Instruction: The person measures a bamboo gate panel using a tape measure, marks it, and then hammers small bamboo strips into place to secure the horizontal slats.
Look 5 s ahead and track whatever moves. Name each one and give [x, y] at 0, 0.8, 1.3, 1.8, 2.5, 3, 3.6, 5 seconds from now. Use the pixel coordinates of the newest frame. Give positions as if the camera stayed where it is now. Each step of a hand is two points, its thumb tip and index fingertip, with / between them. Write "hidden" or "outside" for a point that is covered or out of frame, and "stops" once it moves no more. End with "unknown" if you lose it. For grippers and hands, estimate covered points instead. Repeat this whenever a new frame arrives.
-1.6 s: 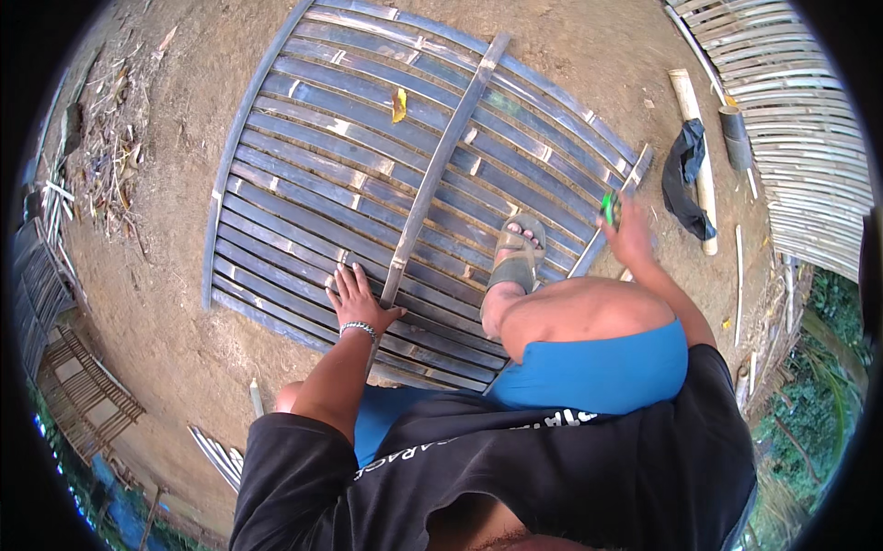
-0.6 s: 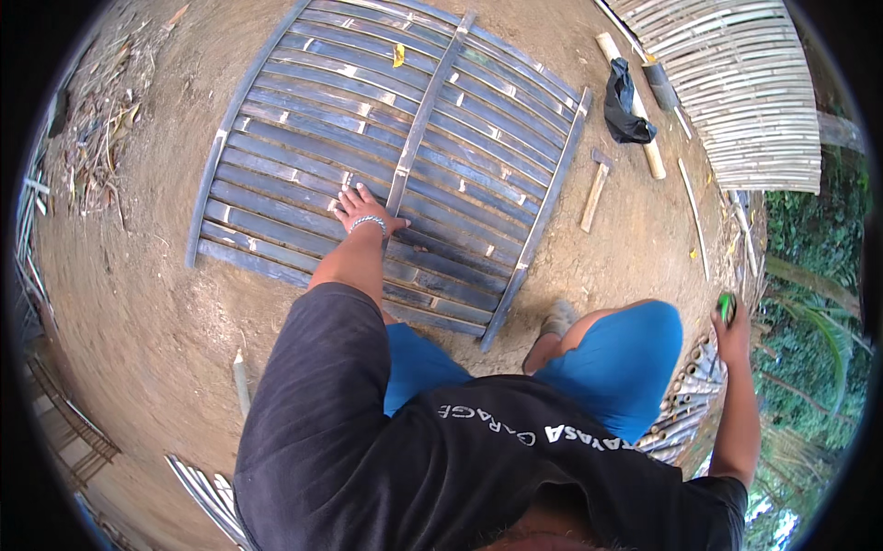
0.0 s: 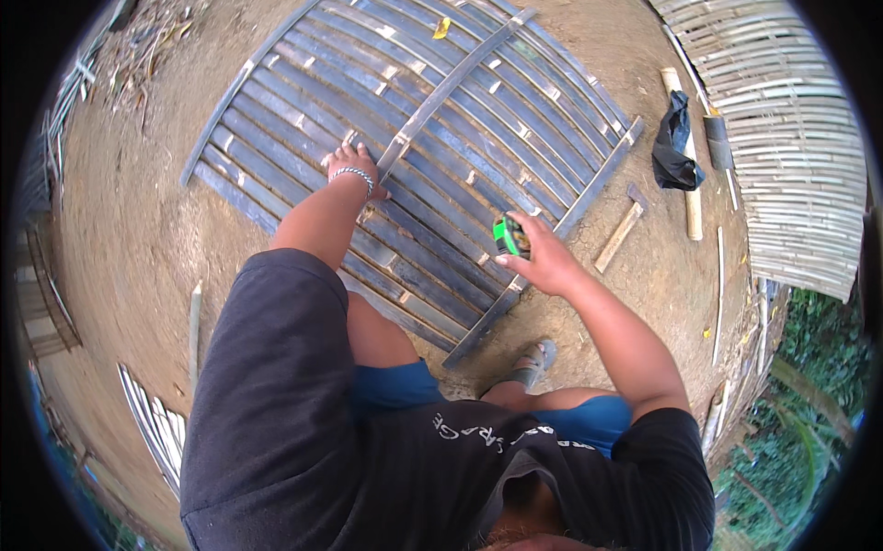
green tape measure: [510, 237] [428, 292] [407, 290] [548, 269] [454, 274] [411, 295] [396, 290] [475, 354]
long gray bamboo cross strip: [439, 94] [403, 141] [402, 137] [399, 138] [400, 137] [399, 138] [390, 143] [375, 174]
left hand: [387, 195]/[356, 144] [331, 269]/[315, 241] [322, 266]/[311, 239] [316, 268]/[309, 242] [318, 269]/[314, 255] [319, 272]/[314, 257] [310, 277]/[306, 261] [316, 266]/[312, 260]
right hand: [501, 260]/[516, 214] [433, 296]/[422, 282] [407, 295]/[409, 276] [536, 275]/[557, 259] [451, 287]/[455, 256] [414, 295]/[404, 284] [392, 307]/[395, 273] [472, 365]/[469, 342]

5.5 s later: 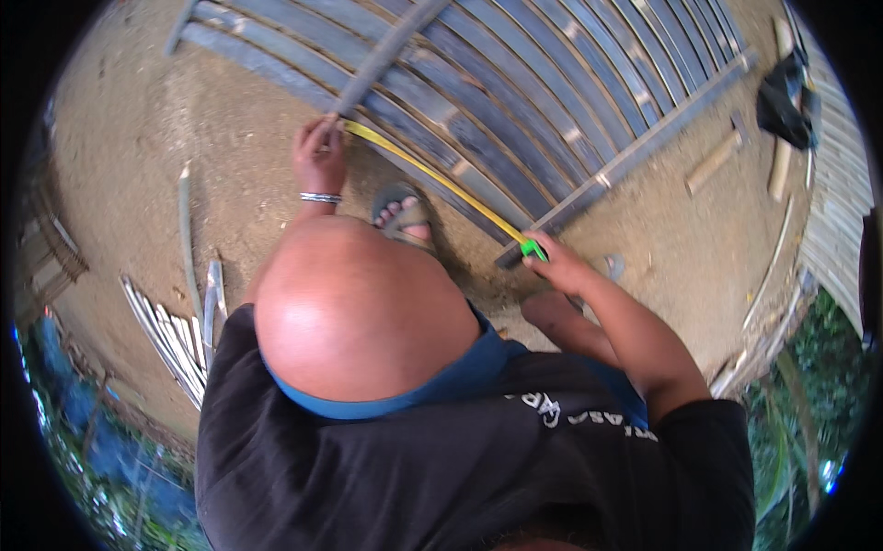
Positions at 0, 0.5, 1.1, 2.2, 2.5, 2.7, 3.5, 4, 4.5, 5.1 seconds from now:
green tape measure: [533, 251] [543, 265] [538, 266] stops
long gray bamboo cross strip: [407, 28] [381, 35] [385, 25] [383, 26] [380, 24] [379, 23] [376, 23] [373, 24] outside outside
left hand: [340, 126]/[335, 116] [332, 122]/[328, 113] [329, 121]/[325, 111] [327, 128]/[329, 107] [321, 127]/[327, 104] [320, 125]/[325, 104] [317, 124]/[320, 102] [315, 123]/[319, 101] [324, 129]/[323, 105] [326, 131]/[329, 106]
right hand: [527, 263]/[525, 233] [533, 281]/[535, 252] [528, 279]/[524, 253] stops

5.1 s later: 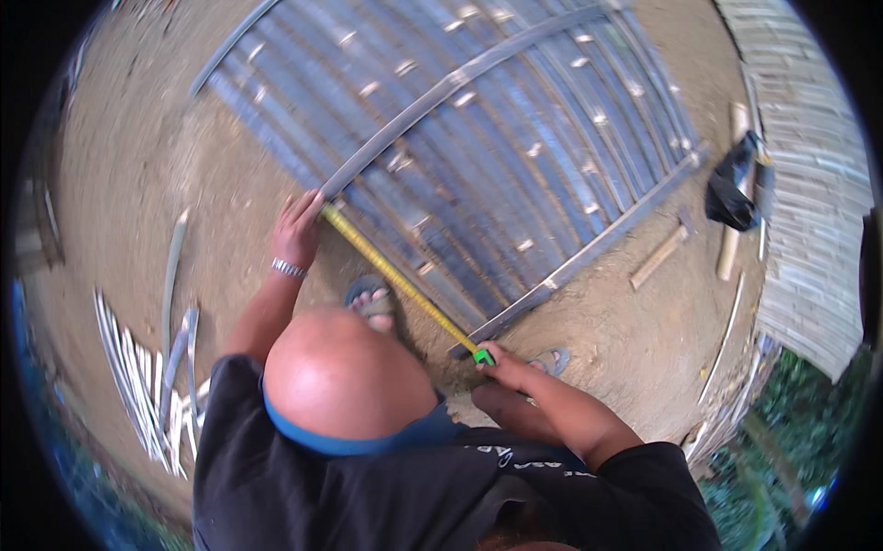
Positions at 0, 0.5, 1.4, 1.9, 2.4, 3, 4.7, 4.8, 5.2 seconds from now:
green tape measure: [483, 357] [484, 359] [487, 361] [586, 327] [592, 346] stops
black plastic bag: [733, 186] [733, 186] [733, 186] [733, 186] [733, 186] [726, 191] [650, 250] [648, 246] [637, 247]
left hand: [315, 215]/[322, 194] [318, 213]/[325, 195] [322, 208]/[310, 188] [307, 208]/[306, 206] [301, 204]/[290, 203] [287, 203]/[279, 206] stops
right hand: [478, 369]/[480, 347] [484, 368]/[484, 346] [488, 371]/[489, 347] [603, 321]/[603, 320] [591, 332]/[602, 360] [726, 215]/[745, 198] [635, 249]/[638, 244] [633, 240]/[636, 234] [627, 238]/[633, 240]

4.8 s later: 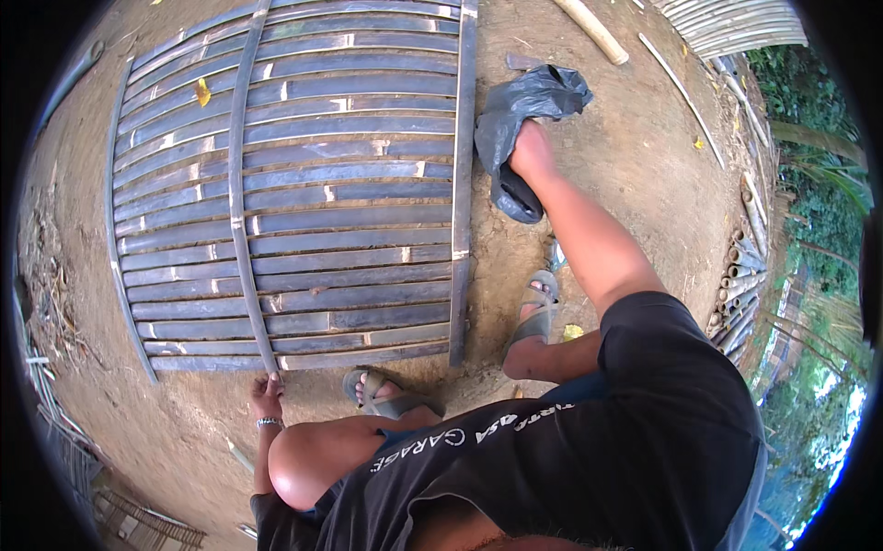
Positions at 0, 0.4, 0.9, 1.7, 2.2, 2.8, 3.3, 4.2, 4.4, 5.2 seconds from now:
wooden-handled hatchet: [521, 62] [521, 62] [521, 62] [521, 62] [521, 62] [545, 122] [488, 196] [359, 373] [336, 401] [316, 405]
left hand: [272, 375]/[271, 380] [273, 373]/[271, 376] [273, 370]/[272, 374] [272, 367]/[272, 372] [272, 369]/[271, 371] [276, 372]/[274, 377] [282, 357]/[273, 364] unknown
right hand: [499, 135]/[499, 125] [505, 129]/[514, 123] [514, 136]/[507, 128] [538, 121]/[532, 121] [564, 129]/[570, 134] [556, 150]/[566, 151] [568, 109]/[569, 117] [441, 353]/[433, 336] [396, 379]/[386, 363] [260, 351]/[257, 345]

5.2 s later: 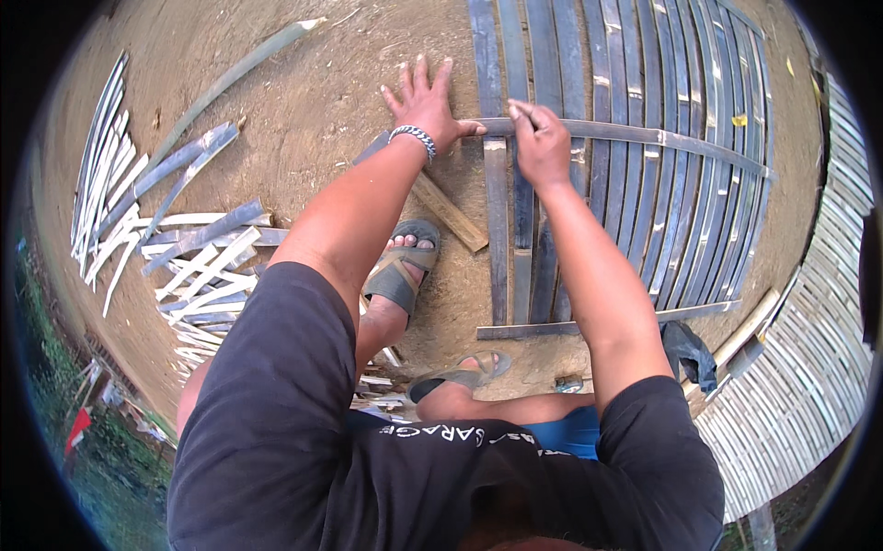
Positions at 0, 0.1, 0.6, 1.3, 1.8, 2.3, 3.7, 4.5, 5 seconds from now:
wooden-handled hatchet: [441, 204] [441, 204] [441, 204] [441, 204] [441, 204] [441, 204] [505, 298] [534, 168] [529, 167]
small metal nail: [515, 106] [520, 96] [518, 100] [501, 118] stops
left hand: [481, 130]/[449, 60] [483, 128]/[454, 62] [494, 128]/[495, 118] [505, 131]/[494, 116] [503, 131]/[496, 120] [502, 129]/[499, 123] stops
right hand: [514, 113]/[513, 106] [519, 98]/[517, 93] [520, 104]/[516, 96] [511, 119]/[511, 115] [512, 123]/[509, 116] [513, 128]/[511, 120] [524, 349]/[533, 312] [538, 215]/[550, 183] [540, 217]/[550, 186]

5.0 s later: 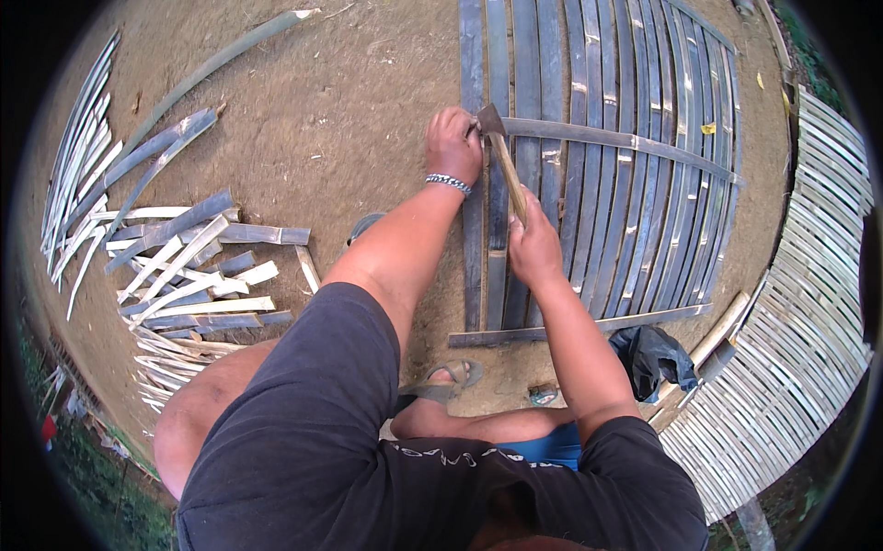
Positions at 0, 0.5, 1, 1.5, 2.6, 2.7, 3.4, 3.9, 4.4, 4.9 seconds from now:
wooden-handled hatchet: [506, 165] [538, 73] [531, 68] [523, 126] [510, 154] [535, 163] [498, 185] [493, 178] [496, 163] [507, 168]
left hand: [475, 127]/[471, 124] [474, 126]/[470, 123] [440, 82]/[420, 63] [438, 89]/[426, 64] stops
right hand: [515, 217]/[525, 187] [515, 121]/[553, 95] [513, 122]/[549, 93] [524, 180]/[537, 147] [520, 210]/[530, 179] [526, 214]/[538, 184] [470, 223]/[471, 220] [463, 216]/[465, 213] [510, 217]/[523, 183] [512, 217]/[523, 185]

